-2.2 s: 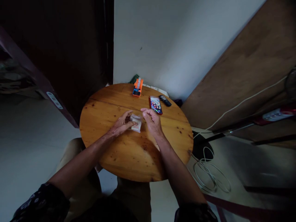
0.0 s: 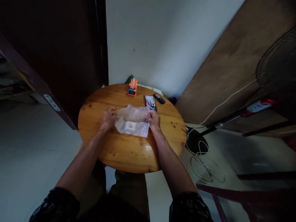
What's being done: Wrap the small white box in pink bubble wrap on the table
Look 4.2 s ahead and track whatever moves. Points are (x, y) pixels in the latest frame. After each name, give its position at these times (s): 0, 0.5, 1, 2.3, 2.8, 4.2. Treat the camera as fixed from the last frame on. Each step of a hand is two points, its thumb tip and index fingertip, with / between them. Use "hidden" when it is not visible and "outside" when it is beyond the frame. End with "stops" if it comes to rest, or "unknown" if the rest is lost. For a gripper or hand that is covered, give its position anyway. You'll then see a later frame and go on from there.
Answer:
pink bubble wrap sheet: (133, 121) (132, 119) (133, 120) (124, 126) (128, 127) (125, 124)
small white box: (130, 127) (130, 127) (130, 127) (132, 127) (160, 129) (158, 127)
left hand: (116, 114)/(116, 110) (118, 112)/(119, 112) (128, 129)/(129, 122) (140, 152)/(137, 144) (140, 153)/(139, 143) (130, 142)/(128, 130)

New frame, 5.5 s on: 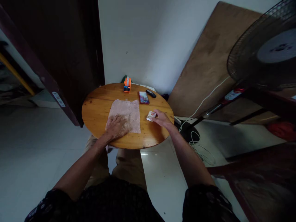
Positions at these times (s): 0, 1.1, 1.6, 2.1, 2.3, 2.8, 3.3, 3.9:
pink bubble wrap sheet: (125, 116) (121, 111) (122, 112) (123, 111) (124, 111) (126, 108) (127, 108) (129, 111)
left hand: (128, 129)/(127, 121) (122, 127)/(120, 115) (121, 128)/(121, 115) (118, 130)/(121, 130) (118, 126)/(121, 128) (122, 114)/(122, 115) (125, 114)/(122, 114) (126, 114)/(123, 115)

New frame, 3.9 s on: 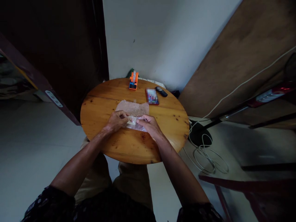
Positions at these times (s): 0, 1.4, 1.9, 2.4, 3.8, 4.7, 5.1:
left hand: (129, 118)/(126, 120) (131, 119)/(130, 119) (131, 118)/(131, 118) (130, 118)/(131, 118) (116, 123)/(113, 123) (128, 119)/(126, 118) (120, 119)/(118, 118)
right hand: (136, 120)/(139, 123) (140, 120)/(143, 123) (140, 124)/(135, 123) (134, 129)/(129, 124) (129, 124)/(126, 122) (130, 128)/(128, 123) (128, 126)/(126, 122)

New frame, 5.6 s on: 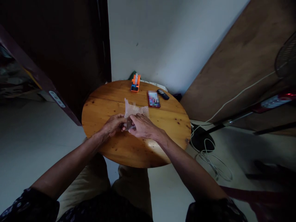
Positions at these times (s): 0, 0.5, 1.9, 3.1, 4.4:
pink bubble wrap sheet: (135, 113) (140, 119) (140, 118) (136, 117) (135, 117)
left hand: (127, 121)/(126, 119) (131, 126)/(134, 126) (133, 127)/(139, 125) (133, 126)/(138, 121) (131, 125)/(132, 122)
right hand: (130, 129)/(129, 122) (147, 121)/(146, 121) (146, 123)/(147, 116) (137, 117)/(140, 110) (144, 118)/(145, 113)

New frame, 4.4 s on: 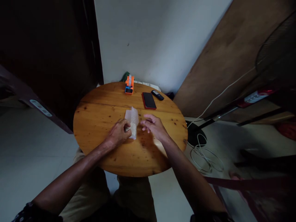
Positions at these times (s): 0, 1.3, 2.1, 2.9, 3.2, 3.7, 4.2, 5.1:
pink bubble wrap sheet: (132, 122) (131, 120) (131, 121) (130, 131) (131, 133) (132, 133) (132, 129) (132, 128)
left hand: (128, 131)/(129, 128) (129, 132)/(133, 126) (129, 131)/(132, 125) (127, 131)/(125, 118) (126, 134)/(130, 130) (129, 134)/(131, 129) (130, 127)/(129, 126) (129, 133)/(130, 126)
right hand: (142, 122)/(141, 116) (129, 119)/(131, 117) (130, 115)/(130, 114) (133, 130)/(129, 129) (133, 138)/(128, 132) (135, 134)/(129, 130) (133, 128)/(130, 123) (131, 137)/(132, 117)

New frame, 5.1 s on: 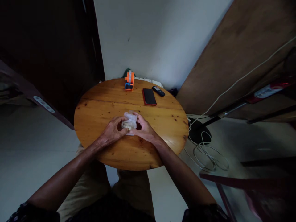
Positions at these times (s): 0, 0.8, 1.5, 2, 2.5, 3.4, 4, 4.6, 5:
pink bubble wrap sheet: (130, 123) (129, 124) (130, 123) (130, 124) (130, 124) (129, 126) (130, 129) (130, 127) (130, 126)
left hand: (127, 128)/(128, 121) (127, 131)/(128, 125) (127, 132)/(129, 125) (128, 132)/(132, 122) (128, 132)/(130, 125) (128, 131)/(126, 115) (129, 127)/(130, 123) (132, 127)/(130, 116) (131, 124)/(129, 113)
right hand: (129, 132)/(130, 112) (138, 122)/(140, 120) (133, 123)/(129, 124) (132, 123)/(129, 124) (137, 120)/(136, 117) (132, 126)/(129, 122) (130, 133)/(130, 123) (131, 114)/(131, 118) (131, 114)/(130, 115)

